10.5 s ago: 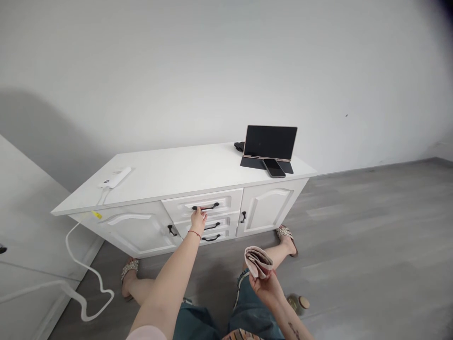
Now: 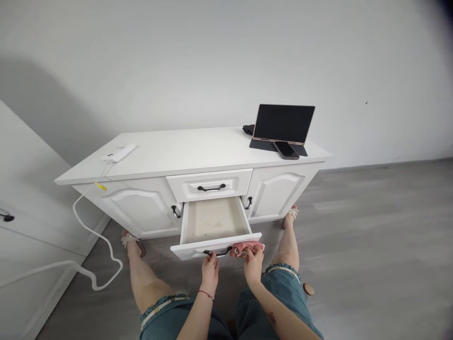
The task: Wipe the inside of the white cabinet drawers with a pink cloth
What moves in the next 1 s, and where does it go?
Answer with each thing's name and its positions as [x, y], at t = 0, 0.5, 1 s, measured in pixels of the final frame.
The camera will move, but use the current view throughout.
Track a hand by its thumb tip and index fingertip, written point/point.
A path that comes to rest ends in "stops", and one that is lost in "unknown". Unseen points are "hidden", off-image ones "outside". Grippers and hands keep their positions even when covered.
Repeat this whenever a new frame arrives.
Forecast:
pink cloth: [246, 249] [215, 253] [178, 257]
left hand: [217, 251]/[212, 258] [213, 257]/[210, 258] [188, 283]/[185, 283]

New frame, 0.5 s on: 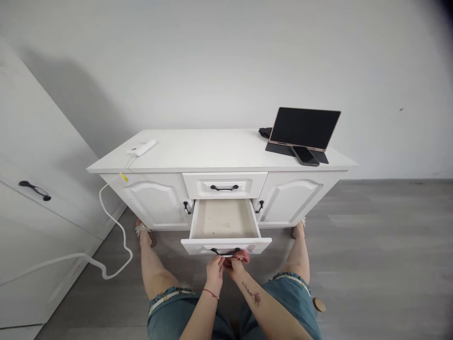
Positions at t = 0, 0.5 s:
pink cloth: [224, 252] [188, 250]
left hand: [221, 256]/[218, 256] [196, 277]/[192, 276]

